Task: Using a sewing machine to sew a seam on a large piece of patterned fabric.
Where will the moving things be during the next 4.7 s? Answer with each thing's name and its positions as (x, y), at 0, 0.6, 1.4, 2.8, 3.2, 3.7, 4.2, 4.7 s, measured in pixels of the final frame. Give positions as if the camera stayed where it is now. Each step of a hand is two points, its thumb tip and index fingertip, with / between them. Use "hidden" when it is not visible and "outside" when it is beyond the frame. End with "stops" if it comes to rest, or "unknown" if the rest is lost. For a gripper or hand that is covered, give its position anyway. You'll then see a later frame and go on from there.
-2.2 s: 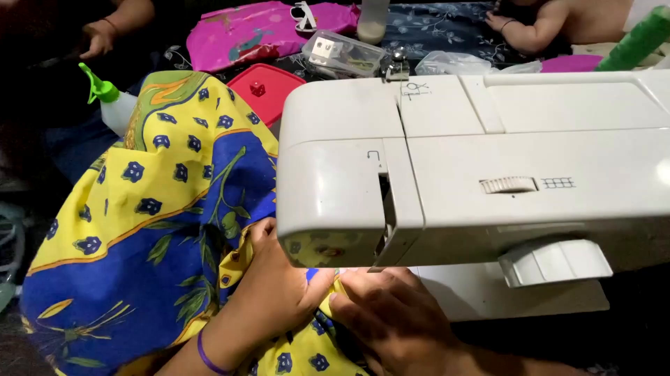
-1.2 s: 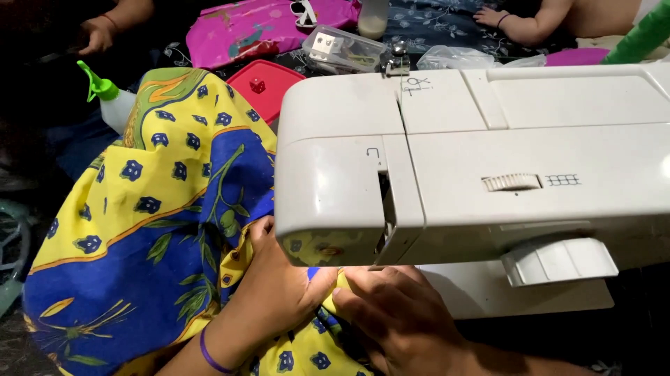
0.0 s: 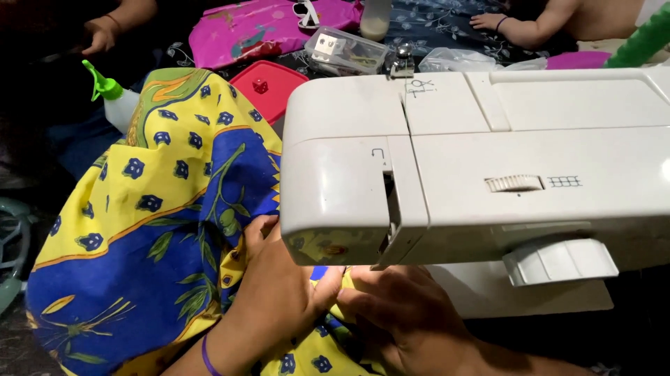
left hand: (338, 267)/(346, 249) (340, 271)/(314, 299) (338, 271)/(327, 262) (330, 261)/(325, 258) (320, 260)/(310, 271) (317, 259)/(327, 251) (312, 263)/(310, 267) (309, 256)/(317, 264)
right hand: (356, 318)/(338, 305) (347, 305)/(361, 318) (352, 300)/(344, 311) (365, 304)/(349, 292) (365, 306)/(350, 292) (368, 304)/(350, 290) (366, 306)/(349, 289) (371, 302)/(348, 289)

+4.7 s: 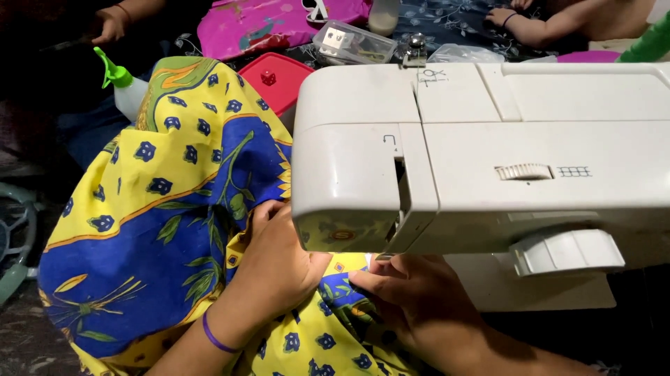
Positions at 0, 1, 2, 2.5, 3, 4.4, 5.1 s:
left hand: (313, 247)/(322, 255) (301, 250)/(320, 240) (342, 252)/(330, 239) (334, 252)/(329, 235) (331, 251)/(322, 234) (302, 244)/(309, 242) (310, 240)/(311, 237)
right hand: (374, 293)/(352, 280) (375, 291)/(354, 281) (372, 290)/(355, 272) (375, 292)/(353, 274) (375, 292)/(354, 273) (373, 299)/(356, 270) (376, 298)/(353, 266)

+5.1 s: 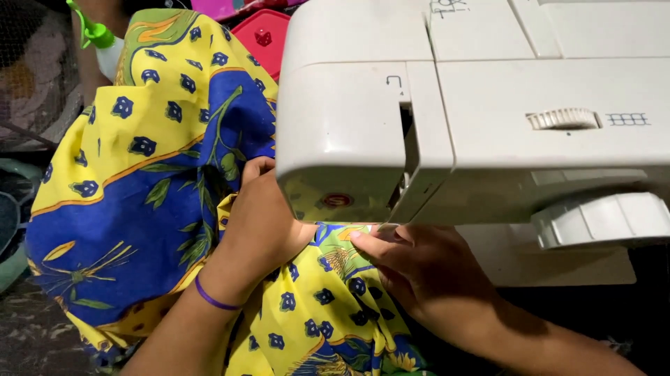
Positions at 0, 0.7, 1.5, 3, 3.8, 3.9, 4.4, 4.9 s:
yellow and blue patterned fabric: (192, 184) (193, 184) (193, 183) (203, 212) (197, 252) (199, 251) (204, 248) (197, 241)
left hand: (310, 210)/(311, 207) (313, 207)/(305, 208) (318, 199)/(304, 207) (333, 367)/outside outside outside (55, 324)/(32, 339) outside
right hand: (379, 269)/(355, 237) (379, 268)/(355, 239) (376, 266)/(357, 241) (387, 265)/(374, 241) outside outside outside (427, 365)/(381, 340)

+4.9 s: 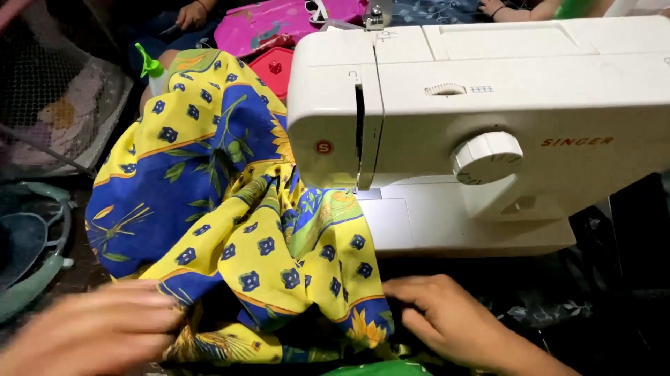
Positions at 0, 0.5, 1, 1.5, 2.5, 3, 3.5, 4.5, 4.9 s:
yellow and blue patterned fabric: (226, 204) (224, 185) (221, 171) (217, 157) stops
left hand: (133, 372)/(168, 347) (335, 263)/(309, 266) (325, 196)/(325, 178) (333, 193)/(330, 192) (333, 197)/(329, 190) (331, 194)/(330, 187) (337, 193)/(333, 183) (328, 224)/(313, 224) (327, 221)/(319, 216)
right hand: (406, 310)/(369, 293) (363, 247)/(351, 221) (338, 246)/(332, 226) (345, 229)/(338, 225) (343, 233)/(338, 229) (341, 242)/(337, 233) (342, 239)/(337, 231) (342, 229)/(341, 224) (343, 231)/(340, 227)

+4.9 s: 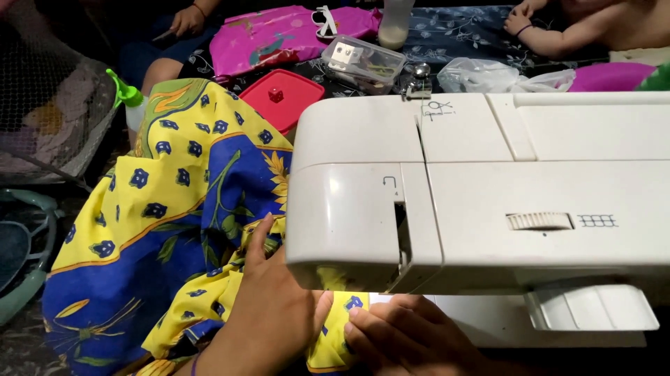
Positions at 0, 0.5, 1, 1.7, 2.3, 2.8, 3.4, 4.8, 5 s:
left hand: (332, 296)/(323, 288) (331, 296)/(333, 276) (328, 283)/(335, 271) (336, 275)/(342, 244) (337, 265)/(339, 240) (326, 286)/(333, 264) (335, 287)/(339, 257) (352, 266)/(355, 234) (360, 274)/(353, 228)
right hand: (356, 337)/(351, 329) (359, 346)/(349, 329) (362, 346)/(349, 329) (360, 346)/(351, 330) (361, 343)/(351, 330) (364, 342)/(353, 330) (367, 346)/(349, 326) stops

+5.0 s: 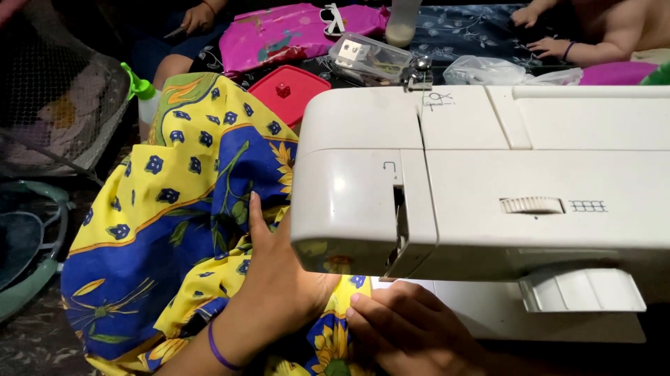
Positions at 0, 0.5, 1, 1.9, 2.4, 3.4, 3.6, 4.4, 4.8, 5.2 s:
left hand: (361, 263)/(356, 220) (350, 259)/(343, 219) (354, 263)/(342, 207) (354, 266)/(342, 212) (350, 263)/(340, 206) (360, 304)/(337, 315) (349, 294)/(340, 288) (346, 290)/(322, 306) (349, 288)/(321, 308) (347, 282)/(322, 309)
right hand: (362, 335)/(350, 312) (365, 329)/(350, 312) (366, 334)/(353, 315) (365, 329)/(349, 313) (367, 329)/(350, 313) (404, 320)/(393, 303) (368, 331)/(355, 322) stops

